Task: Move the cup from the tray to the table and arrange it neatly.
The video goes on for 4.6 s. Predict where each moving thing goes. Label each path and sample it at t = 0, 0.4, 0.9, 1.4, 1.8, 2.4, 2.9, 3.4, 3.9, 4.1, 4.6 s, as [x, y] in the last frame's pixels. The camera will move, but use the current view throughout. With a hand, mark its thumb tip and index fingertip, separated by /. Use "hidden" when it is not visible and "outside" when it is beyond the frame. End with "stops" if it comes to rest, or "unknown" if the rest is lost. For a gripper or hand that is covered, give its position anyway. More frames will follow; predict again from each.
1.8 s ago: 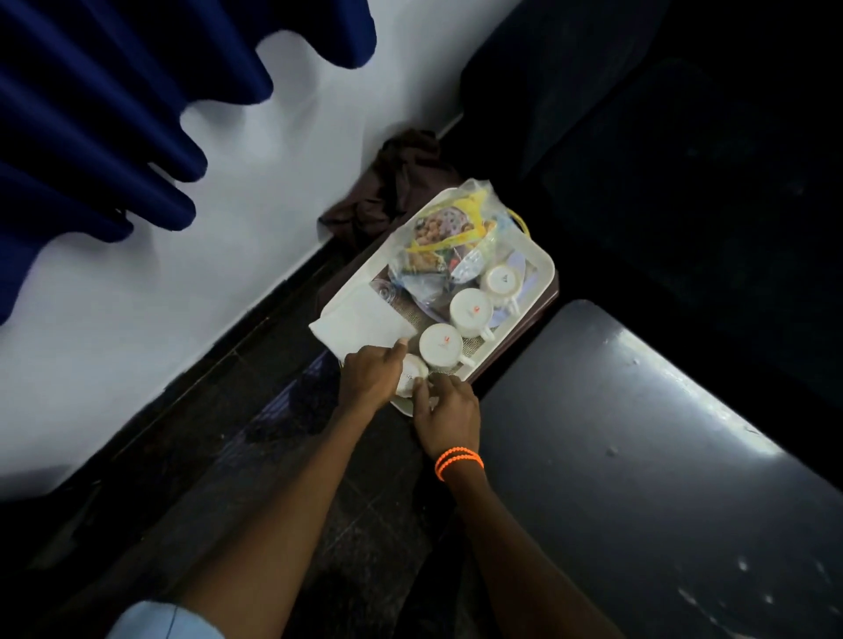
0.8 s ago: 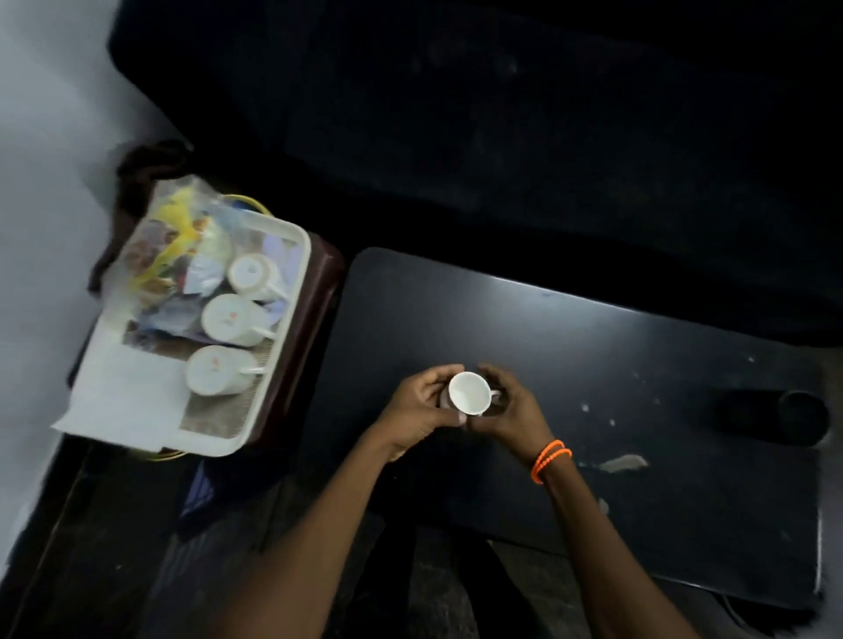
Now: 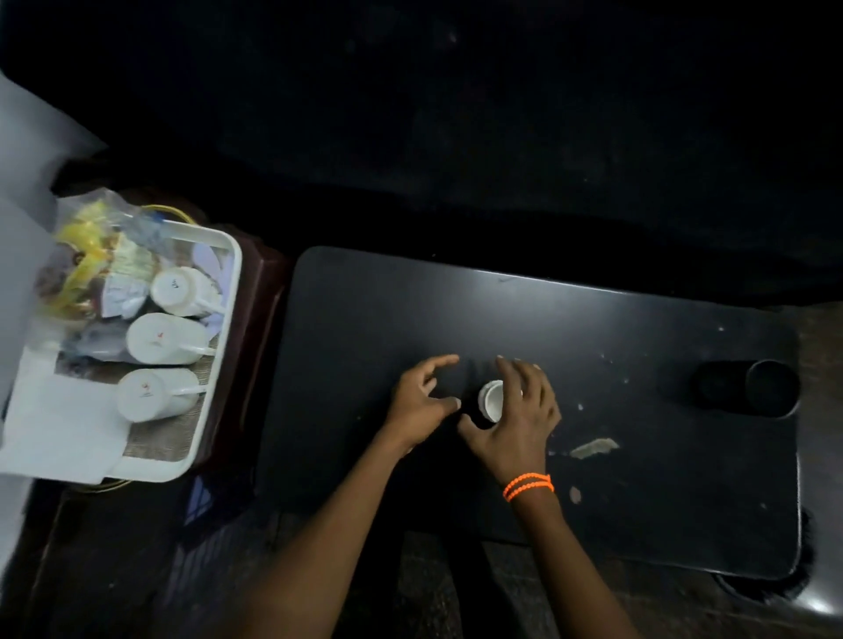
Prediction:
plain white mug: [155, 394] [155, 394] [147, 406] [278, 389] [433, 407] [467, 415] stops
plain white mug: [165, 339] [165, 339] [165, 339] [165, 339] [165, 339] [165, 339] [165, 339] [169, 350] [368, 358] [410, 365] [435, 380]
left hand: [454, 408]/[456, 363] [201, 365]/[194, 350] [121, 381]/[142, 396] [250, 384]/[270, 372] [420, 387]/[429, 392] [465, 396]/[456, 379] [171, 348]/[180, 349] [131, 340]/[150, 345] [378, 381]/[353, 342] [425, 396]/[400, 354] [439, 407]/[423, 363]
right hand: [461, 420]/[498, 363] [231, 417]/[241, 369] [155, 416]/[166, 391] [276, 402]/[290, 375] [421, 436]/[449, 404] [447, 450]/[487, 440] [246, 376]/[253, 363] [180, 347]/[185, 340] [400, 359]/[388, 337] [433, 365]/[422, 349] [455, 375]/[442, 359]

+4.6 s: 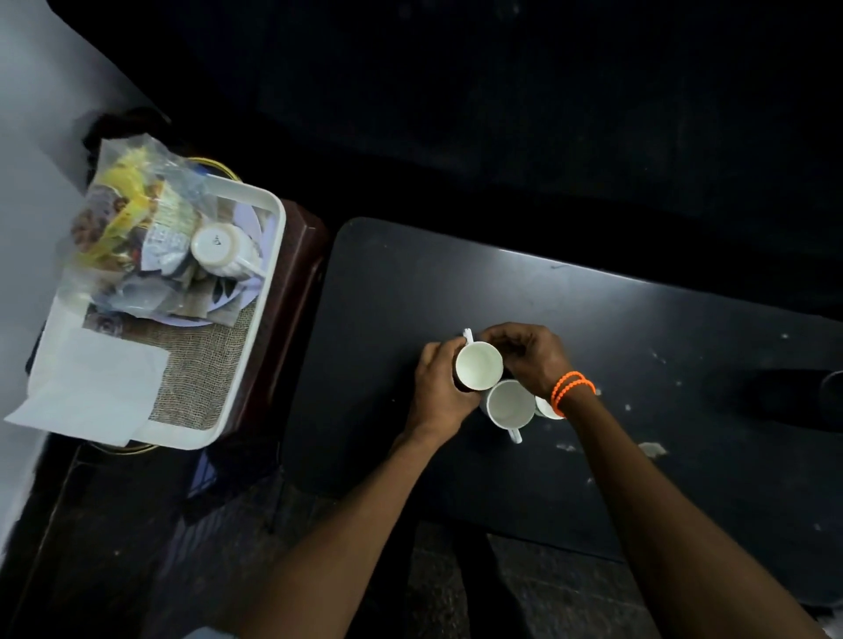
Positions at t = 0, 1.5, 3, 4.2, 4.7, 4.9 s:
plain white mug: [510, 404] [510, 404] [504, 406] [468, 461] [466, 469] [471, 472]
white patterned teacup: [224, 249] [399, 273] [510, 330] stops
left hand: [482, 394]/[467, 346] [394, 270]/[387, 245] [480, 399]/[484, 408] [440, 438]/[450, 436] [433, 442]/[449, 445] [429, 427]/[437, 426]
right hand: [501, 361]/[488, 344] [410, 281]/[412, 249] [518, 402]/[520, 385] [504, 453]/[487, 441] [502, 463]/[484, 455] [565, 440]/[541, 447]

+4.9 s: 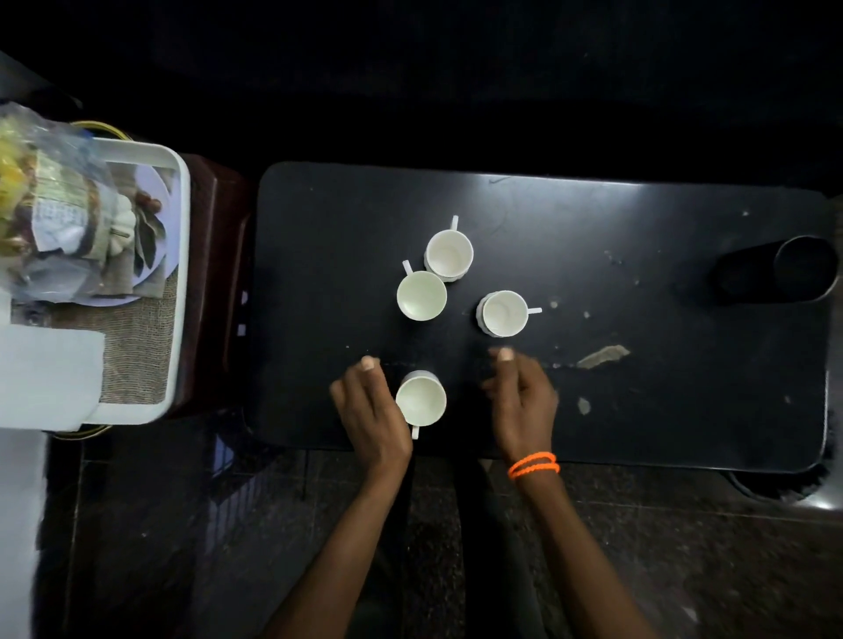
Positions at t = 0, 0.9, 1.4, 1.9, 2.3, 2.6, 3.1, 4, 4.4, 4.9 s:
white patterned teacup: [503, 314] [546, 381] [553, 413] [546, 402] [536, 397] stops
white patterned teacup: [449, 254] [449, 254] [449, 254] [449, 254] [449, 254] [449, 254] [497, 262] [521, 290] stops
left hand: [366, 362]/[384, 362] [521, 351]/[543, 356] [531, 386]/[542, 381] [511, 374]/[529, 371] [510, 360]/[516, 368] [491, 265]/[460, 238] [517, 284]/[485, 254] [483, 308]/[430, 251] [440, 301]/[426, 275] [444, 310]/[420, 259]
right hand: [508, 352]/[490, 365] [583, 363]/[553, 375] [591, 402]/[558, 408] [575, 393]/[550, 394] [587, 366]/[568, 376] [524, 272]/[509, 303] [545, 235]/[502, 251] [533, 270]/[524, 273] [445, 276]/[433, 289] [500, 292]/[541, 270]

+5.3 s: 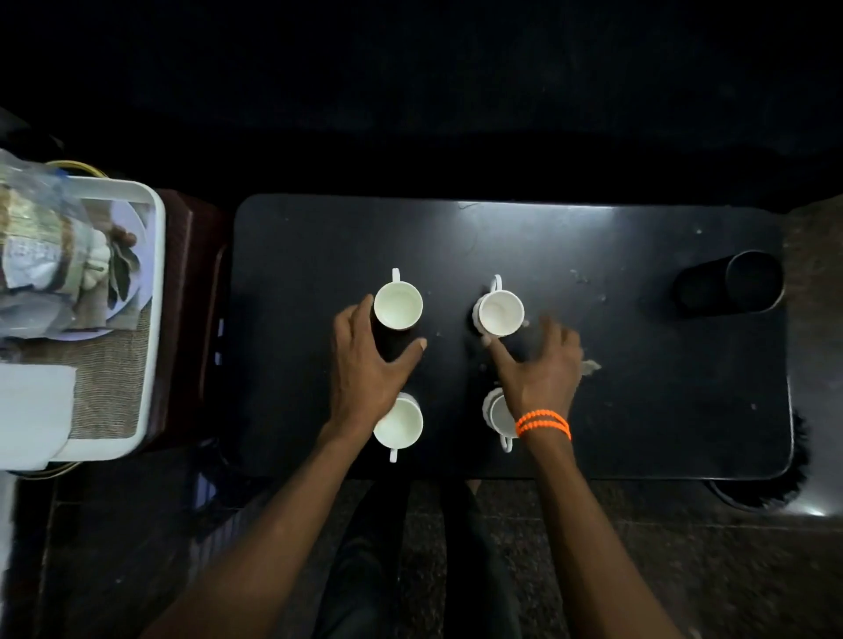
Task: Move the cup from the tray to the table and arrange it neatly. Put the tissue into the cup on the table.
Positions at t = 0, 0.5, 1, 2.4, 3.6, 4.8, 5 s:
white paper tissue: [34, 415] [34, 415] [34, 415] [7, 406] [333, 262] [790, 302] [794, 288]
left hand: [421, 344]/[370, 301] [429, 432]/[408, 384] [417, 394]/[380, 366] outside [309, 254]/[302, 251] [777, 292]/[769, 300] [764, 269]/[757, 280]
right hand: [485, 341]/[535, 321] [482, 426]/[508, 395] [487, 347]/[522, 326] [30, 408]/[43, 379] [348, 275]/[362, 246] [822, 322]/[811, 301] [835, 275]/[813, 287]

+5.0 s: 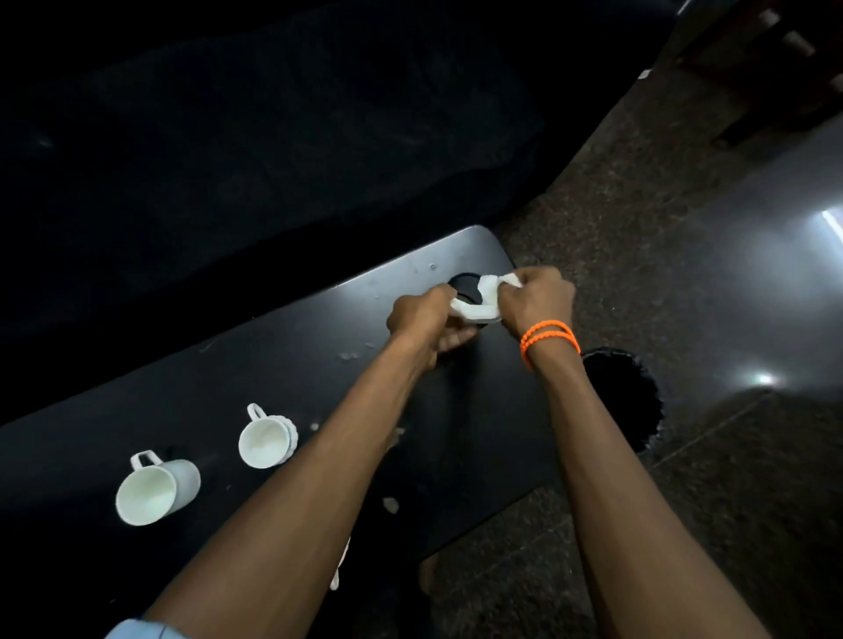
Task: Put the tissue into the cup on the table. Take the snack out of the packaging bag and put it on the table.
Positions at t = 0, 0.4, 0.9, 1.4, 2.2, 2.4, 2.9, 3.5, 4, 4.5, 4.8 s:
white paper tissue: [483, 300] [472, 291] [481, 295] [442, 386] [410, 447] [402, 432] stops
tall black cup: [465, 290] [465, 290] [465, 311] [426, 383] [398, 442] [391, 443] stops
left hand: [452, 298]/[457, 306] [428, 287]/[441, 306] [430, 279]/[454, 292] [379, 365]/[418, 370] [344, 438]/[378, 435] [330, 433]/[364, 428] [49, 463]/[127, 444] outside outside outside outside
right hand: [495, 282]/[496, 293] [482, 292]/[493, 271] [519, 277]/[484, 300] [486, 366]/[448, 379] [444, 420]/[417, 437] [459, 404]/[443, 436] [47, 416]/[97, 408] outside outside outside outside

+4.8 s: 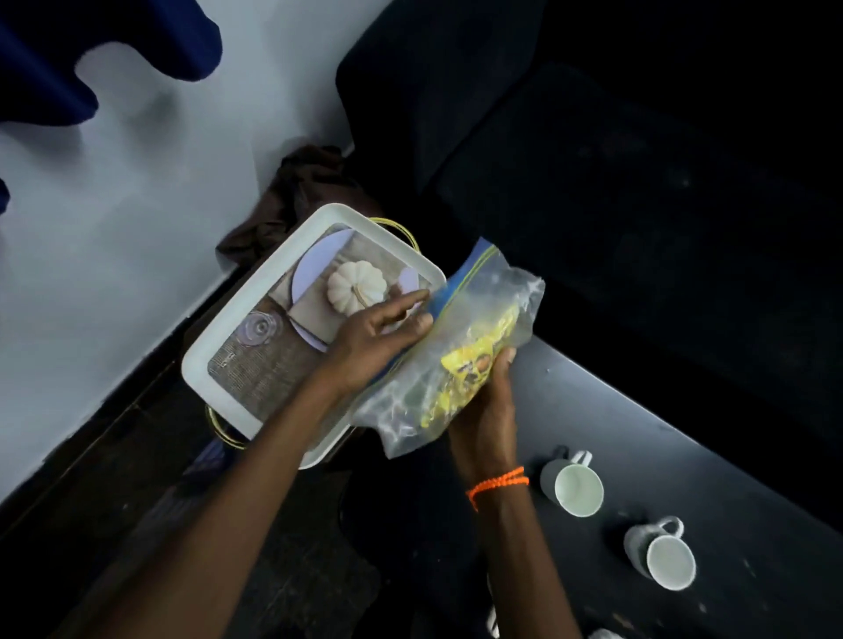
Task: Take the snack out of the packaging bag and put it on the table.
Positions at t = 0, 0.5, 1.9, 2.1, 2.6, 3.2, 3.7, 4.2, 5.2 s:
clear zip bag: [448, 349] [483, 435] [482, 428] [453, 443] [451, 432] [451, 431] [421, 449] [427, 444] [429, 455]
yellow snack packet: [470, 365] [511, 421] [453, 410] [479, 419] [531, 360] [534, 390] stops
green snack packet: hidden hidden hidden hidden [444, 464] [450, 451] [456, 438] [520, 396] [509, 423]
left hand: [430, 319]/[429, 292] [465, 447]/[480, 437] [427, 402]/[436, 397] [417, 394]/[426, 393] [425, 388]/[436, 397] [411, 398]/[422, 384] [367, 404]/[377, 393] [383, 410]/[390, 391] [377, 413]/[390, 403]
right hand: [498, 347]/[460, 332] [512, 445]/[517, 442] [457, 445]/[449, 437] [517, 438]/[510, 424] [554, 395]/[543, 384] [432, 403]/[427, 389] [447, 471]/[444, 416] [511, 447]/[512, 421] [410, 411]/[415, 384]

